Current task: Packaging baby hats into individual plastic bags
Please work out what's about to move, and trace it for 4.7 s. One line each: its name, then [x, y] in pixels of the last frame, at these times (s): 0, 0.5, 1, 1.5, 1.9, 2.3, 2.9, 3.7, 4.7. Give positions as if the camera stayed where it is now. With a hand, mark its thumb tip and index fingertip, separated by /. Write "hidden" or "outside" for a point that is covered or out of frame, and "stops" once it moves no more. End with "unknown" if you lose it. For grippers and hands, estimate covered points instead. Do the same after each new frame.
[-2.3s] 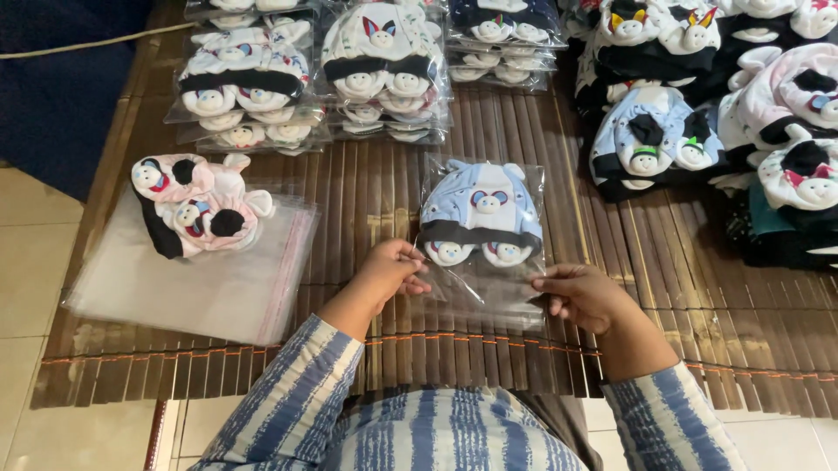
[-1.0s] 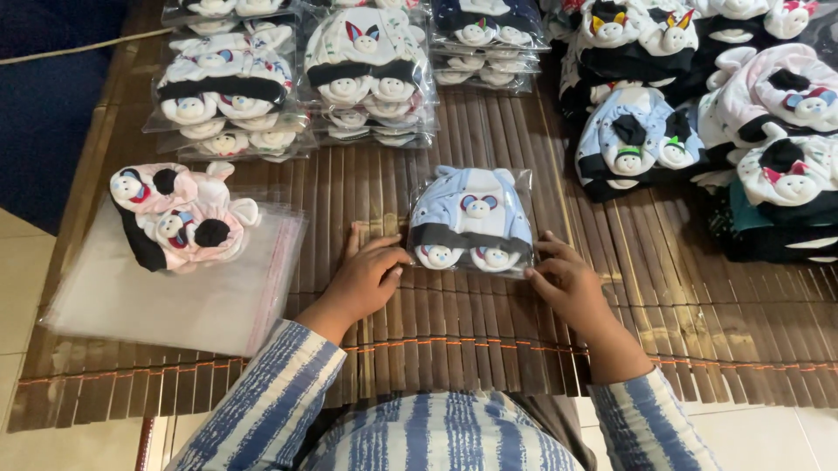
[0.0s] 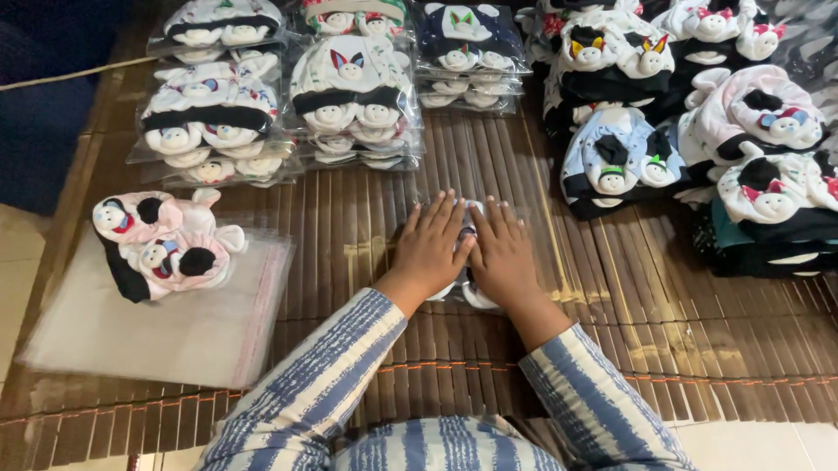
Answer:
bagged blue baby hat set: [467, 249] [465, 249] [464, 250] [463, 256] [457, 251] [458, 257] [456, 266] [475, 262] [484, 6]
left hand: [471, 241]/[461, 201] [467, 238]/[459, 202] [463, 242]/[458, 207] [436, 220]/[449, 200] [391, 248]/[376, 246] [419, 261]/[416, 258] [415, 261]/[409, 250] [433, 273]/[422, 255] [398, 261]/[401, 244]
right hand: [471, 243]/[472, 205] [467, 239]/[466, 204] [467, 244]/[467, 209] [476, 234]/[478, 198] [445, 313]/[439, 255] [444, 327]/[440, 268] [477, 310]/[495, 264] [533, 282]/[511, 283] [524, 20]/[522, 23]

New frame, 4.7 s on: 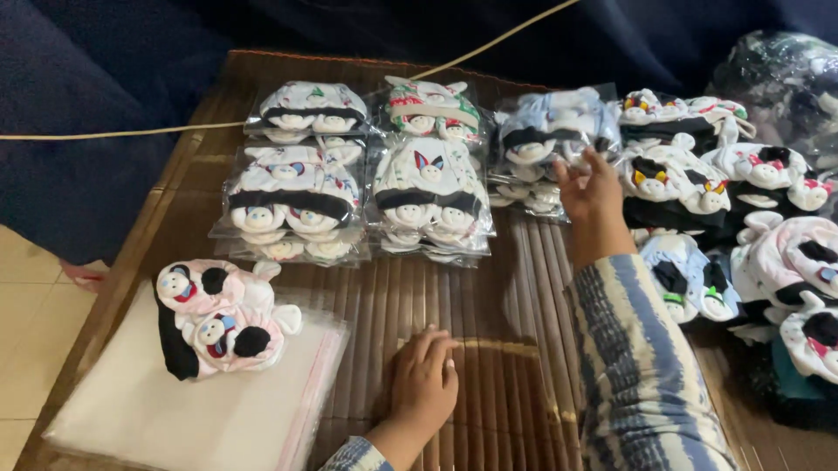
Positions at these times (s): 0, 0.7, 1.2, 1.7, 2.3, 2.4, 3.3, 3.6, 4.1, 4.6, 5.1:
bagged blue baby hat set: [555, 131] [537, 145] [534, 140] [528, 117] stops
blue baby hat with green emblem: [678, 268] [678, 268] [678, 268] [678, 268] [678, 268] [678, 268] [662, 278] [662, 272] [617, 271] [476, 331] [478, 358]
blue baby bootie with green trim: [672, 290] [672, 290] [672, 290] [672, 290] [672, 290] [672, 290] [668, 281] [669, 268] [633, 252] [442, 348] [454, 378]
blue baby bootie with green trim: [715, 288] [715, 288] [715, 288] [715, 288] [715, 288] [715, 288] hidden hidden hidden [510, 341] [504, 357]
left hand: [448, 364]/[454, 348] [449, 365]/[456, 359] [447, 367]/[455, 360] [442, 368]/[452, 361] [446, 366]/[453, 360] [445, 365]/[452, 359] [449, 374]/[457, 366] [450, 375]/[457, 368] [447, 373]/[456, 366] [398, 346]/[400, 325] [454, 401]/[469, 363]
right hand: [592, 150]/[588, 151] [554, 192]/[598, 150] [531, 199]/[503, 166] [529, 179]/[500, 144] [514, 208]/[519, 159] [512, 236]/[531, 187] [696, 314]/[678, 283] [696, 296]/[682, 269] [648, 276]/[650, 250] [460, 365]/[455, 333] [505, 399]/[488, 371]

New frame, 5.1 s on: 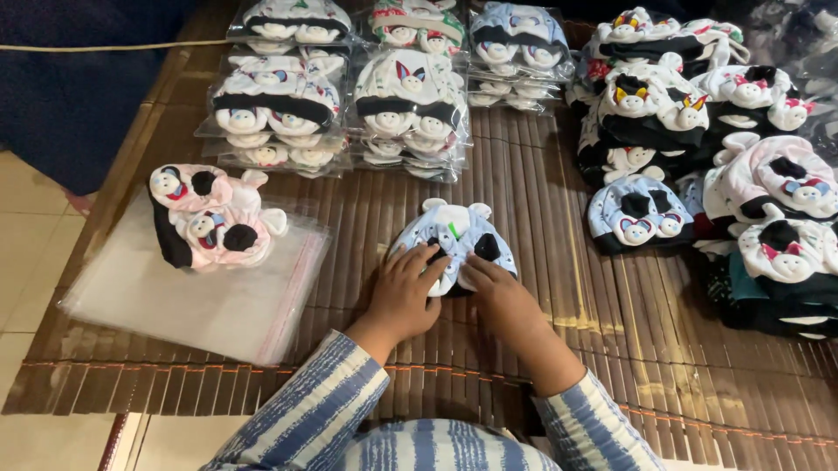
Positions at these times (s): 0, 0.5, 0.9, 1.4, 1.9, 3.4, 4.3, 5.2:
blue baby hat with green emblem: [454, 243] [454, 243] [454, 243] [460, 246] [464, 243] [464, 241] [479, 235] [472, 235]
blue baby bootie with green trim: [435, 268] [359, 213] [374, 235] [367, 245] [367, 245] [367, 245] [407, 215] [445, 265]
blue baby bootie with green trim: [483, 258] [539, 244] [529, 245] [529, 244] [521, 242] [497, 279] [493, 293] [493, 293]
left hand: [436, 294]/[449, 258] [362, 235]/[360, 200] [383, 282]/[390, 245] [452, 266]/[457, 257] [460, 236]/[461, 230] [433, 275]/[453, 249] [436, 273]/[433, 270] [437, 238]/[439, 229]
right hand: [482, 293]/[467, 267] [567, 251]/[564, 242] [525, 289]/[518, 258] [522, 281]/[520, 258] [509, 281]/[511, 259] [517, 279]/[505, 259] [426, 222]/[428, 200] [435, 285]/[431, 260]

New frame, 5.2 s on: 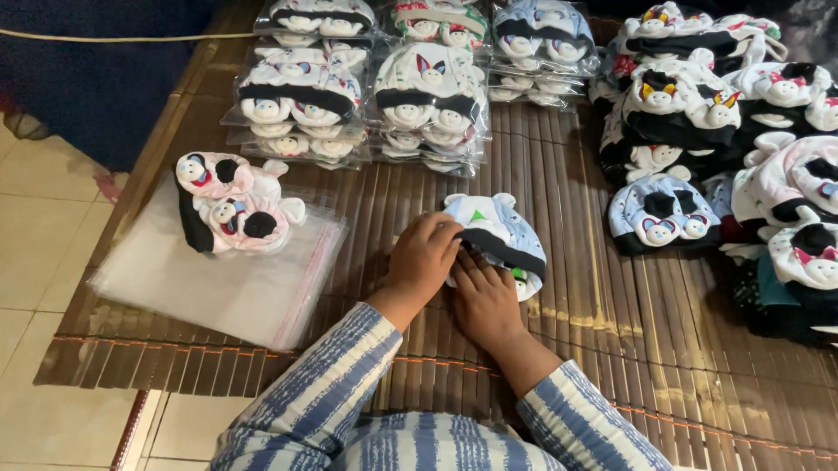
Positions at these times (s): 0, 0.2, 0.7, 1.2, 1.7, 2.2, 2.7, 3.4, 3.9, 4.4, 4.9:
blue baby hat with green emblem: [494, 235] [490, 235] [492, 239] [492, 236] [494, 250] [487, 244] [476, 248] [469, 258] [481, 256] stops
blue baby bootie with green trim: [465, 264] [465, 274] [461, 291] stops
clear plastic bag: [217, 270] [217, 270] [217, 270] [217, 270] [217, 270] [217, 270] [217, 270] [217, 270] [210, 278] [227, 270] [248, 289]
left hand: [457, 237]/[459, 228] [447, 256]/[460, 242] [439, 265]/[451, 251] [434, 263]/[443, 254] [436, 288]/[444, 272] [480, 257]/[487, 220] [447, 265]/[452, 220] [279, 294]/[277, 286] [269, 287]/[268, 281] [270, 266]/[285, 222] [284, 254]/[289, 225]
right hand: [453, 284]/[451, 259] [456, 295]/[452, 269] [479, 290]/[481, 272] [548, 277]/[545, 264] [544, 306]/[544, 292] [490, 251]/[493, 220] [485, 253]/[485, 222] [484, 246]/[489, 222] [291, 286]/[283, 245] [298, 263]/[292, 258] [333, 272]/[320, 269]

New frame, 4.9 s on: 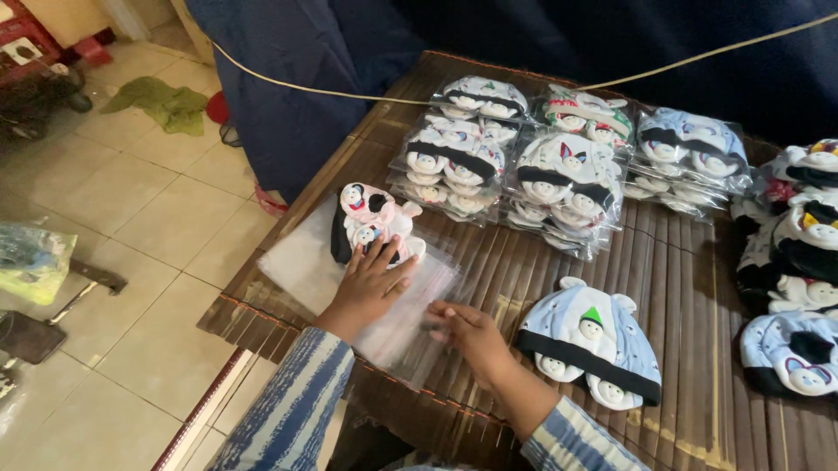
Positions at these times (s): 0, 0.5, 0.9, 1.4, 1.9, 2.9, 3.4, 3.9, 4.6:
blue baby hat with green emblem: [589, 338] [589, 338] [589, 338] [590, 333] [645, 356] [637, 345] [640, 341] [646, 343] [647, 341]
blue baby bootie with green trim: [557, 368] [557, 368] [557, 368] [553, 371] [610, 400] hidden hidden hidden hidden
blue baby bootie with green trim: [611, 392] [611, 392] [611, 392] [615, 393] [682, 417] [651, 353] hidden hidden hidden
clear plastic bag: [373, 304] [531, 364] [513, 332] [508, 331] [506, 334] [518, 334] [518, 334] [506, 335] [531, 341]
left hand: [406, 282]/[416, 259] [423, 295]/[431, 260] [493, 341]/[498, 312] [478, 344]/[500, 317] [494, 347]/[521, 327] [624, 380]/[634, 375] [640, 376]/[638, 367] [471, 409]/[489, 369] [514, 417]/[517, 382]
right hand: [448, 310]/[435, 304] [642, 380]/[614, 366] [587, 394]/[579, 359] [637, 364]/[659, 374] [654, 370]/[681, 361] [669, 379]/[691, 342] [634, 396]/[676, 358] [663, 394]/[690, 362] [665, 388]/[698, 360]

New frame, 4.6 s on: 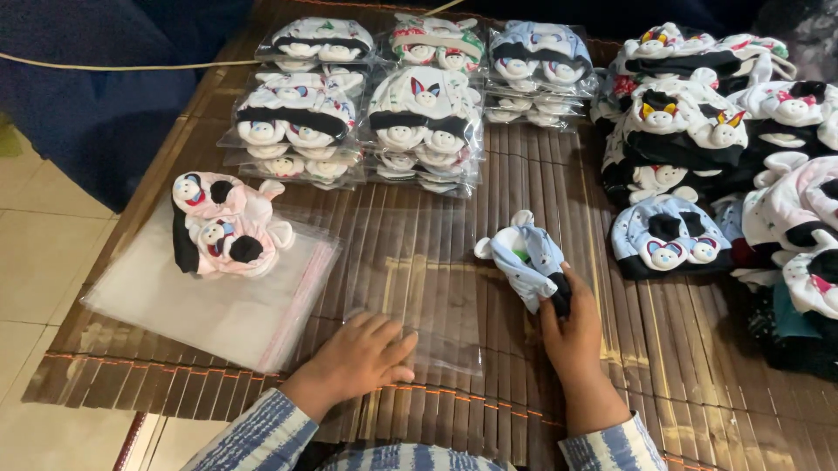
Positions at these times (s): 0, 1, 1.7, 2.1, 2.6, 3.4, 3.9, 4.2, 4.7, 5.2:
blue baby hat with green emblem: [526, 260] [606, 283] [543, 356] [526, 330] [510, 313] [484, 293] [498, 304] [512, 305] [533, 316] [538, 316]
clear plastic bag: [414, 294] [450, 259] [453, 262] [444, 261] [457, 274] [467, 278] [495, 295] [502, 292] [530, 297] [534, 297]
left hand: [414, 373]/[410, 339] [447, 307]/[462, 292] [467, 319]/[470, 306] [464, 315]/[469, 279] [508, 328]/[519, 303] [532, 347]/[541, 319] [508, 354]/[515, 316] [520, 359]/[538, 320] [527, 347]/[538, 318] [547, 381]/[566, 352]
right hand: [543, 300]/[565, 267] [627, 330]/[668, 295] [580, 388]/[585, 343] [550, 371]/[570, 334] [520, 357]/[543, 323] [514, 337]/[539, 310] [525, 374]/[526, 368] [546, 362]/[547, 338] [558, 367]/[553, 352] [519, 401]/[539, 378]

